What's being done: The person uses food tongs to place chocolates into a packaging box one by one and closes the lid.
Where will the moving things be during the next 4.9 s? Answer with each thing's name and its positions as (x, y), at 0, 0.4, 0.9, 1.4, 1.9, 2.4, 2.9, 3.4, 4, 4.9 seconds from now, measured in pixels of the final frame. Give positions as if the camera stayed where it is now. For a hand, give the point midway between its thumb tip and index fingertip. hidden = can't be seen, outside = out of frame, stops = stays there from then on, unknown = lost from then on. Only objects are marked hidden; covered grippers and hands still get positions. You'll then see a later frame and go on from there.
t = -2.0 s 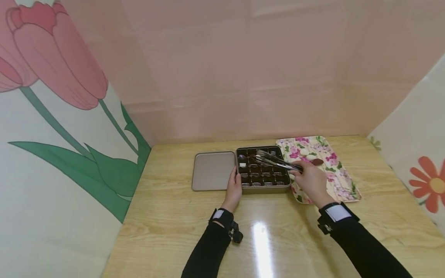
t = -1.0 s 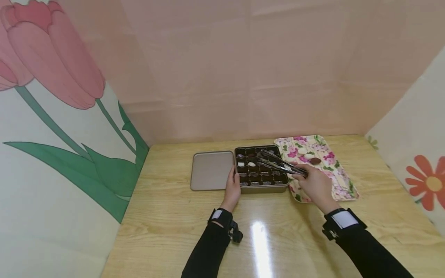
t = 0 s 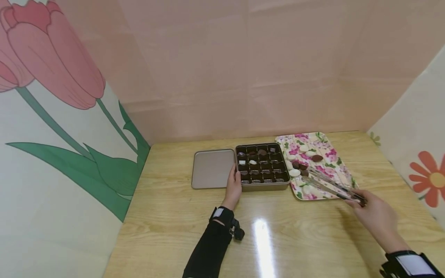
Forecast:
metal food tongs: (334, 188) (334, 197) (332, 196) (332, 194) (336, 190) (323, 174) (292, 160) (283, 158) (292, 161) (320, 176)
white chocolate: (299, 181) (299, 181) (304, 184) (305, 184) (308, 179) (297, 164) (270, 155) (264, 162) stops
right hand: (360, 196) (358, 204) (358, 204) (359, 201) (363, 198) (352, 182) (317, 164) (307, 161) (319, 165) (346, 187)

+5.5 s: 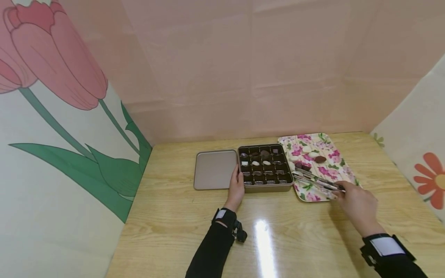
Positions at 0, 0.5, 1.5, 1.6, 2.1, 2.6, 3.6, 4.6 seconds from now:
metal food tongs: (320, 181) (324, 183) (302, 160) (302, 160) (304, 162) (320, 171) (334, 184) (333, 184)
white oval chocolate: (298, 174) (301, 175) (280, 154) (278, 162) stops
right hand: (348, 188) (353, 190) (329, 164) (329, 164) (331, 168) (347, 179) (362, 195) (360, 193)

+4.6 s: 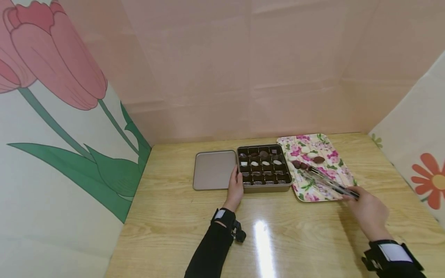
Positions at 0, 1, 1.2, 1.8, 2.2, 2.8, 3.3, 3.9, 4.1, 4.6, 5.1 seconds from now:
metal food tongs: (332, 184) (297, 168) (280, 167) (265, 169) (266, 170) (293, 167) (315, 170) (324, 175) (324, 176) (327, 178) (318, 172)
small dark chocolate: (308, 172) (275, 159) (259, 160) (244, 164) (246, 173) stops
round dark chocolate: (305, 166) (305, 166) (305, 166) (305, 166) (305, 166) (305, 166) (305, 166) (305, 166) (305, 166) (305, 166) (295, 161)
right hand: (359, 193) (322, 176) (304, 174) (289, 175) (292, 175) (317, 174) (339, 178) (350, 185) (350, 186) (352, 187) (343, 181)

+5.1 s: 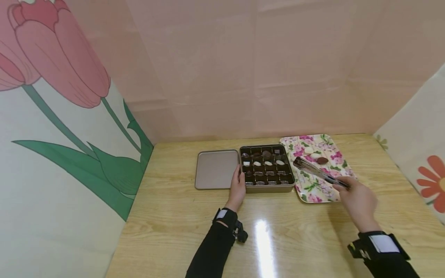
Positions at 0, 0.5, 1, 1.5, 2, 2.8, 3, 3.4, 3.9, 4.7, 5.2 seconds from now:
metal food tongs: (321, 173) (293, 173) (281, 172) (286, 171) (313, 170) (341, 170) (342, 170) (341, 171) (342, 173) (333, 173) (308, 175)
round dark chocolate: (298, 162) (270, 164) (259, 173) stops
almond-shaped brown chocolate: (322, 161) (322, 161) (322, 161) (322, 161) (322, 161) (322, 161) (322, 161) (322, 160) (323, 162) (309, 161) (284, 165)
right hand: (347, 183) (318, 179) (306, 178) (310, 178) (336, 178) (367, 181) (369, 182) (367, 184) (370, 185) (361, 184) (335, 182)

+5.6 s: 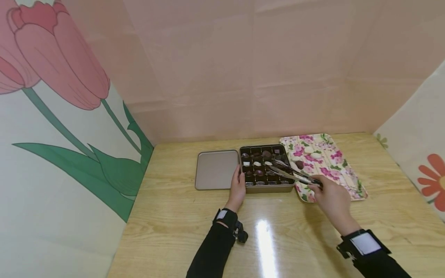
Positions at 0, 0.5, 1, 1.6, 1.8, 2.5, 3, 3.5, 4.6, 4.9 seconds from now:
metal food tongs: (296, 175) (297, 174) (314, 170) (325, 171) (324, 172) (320, 171) (322, 171) (323, 171) (310, 172) (315, 170)
oval dark chocolate: (300, 164) (300, 164) (300, 164) (300, 164) (300, 164) (301, 162) (303, 162) (302, 160) (282, 171) (282, 171)
right hand: (321, 181) (322, 181) (339, 178) (352, 181) (351, 182) (348, 181) (350, 183) (351, 181) (335, 179) (340, 179)

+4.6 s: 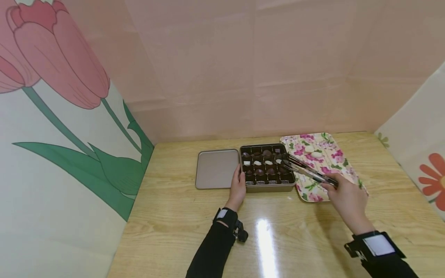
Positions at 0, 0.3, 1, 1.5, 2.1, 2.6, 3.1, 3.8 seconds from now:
metal food tongs: (310, 171) (316, 170) (330, 162) (334, 161) stops
right hand: (336, 179) (340, 179) (357, 173) (361, 173) (363, 174) (364, 175) (363, 176) (360, 174)

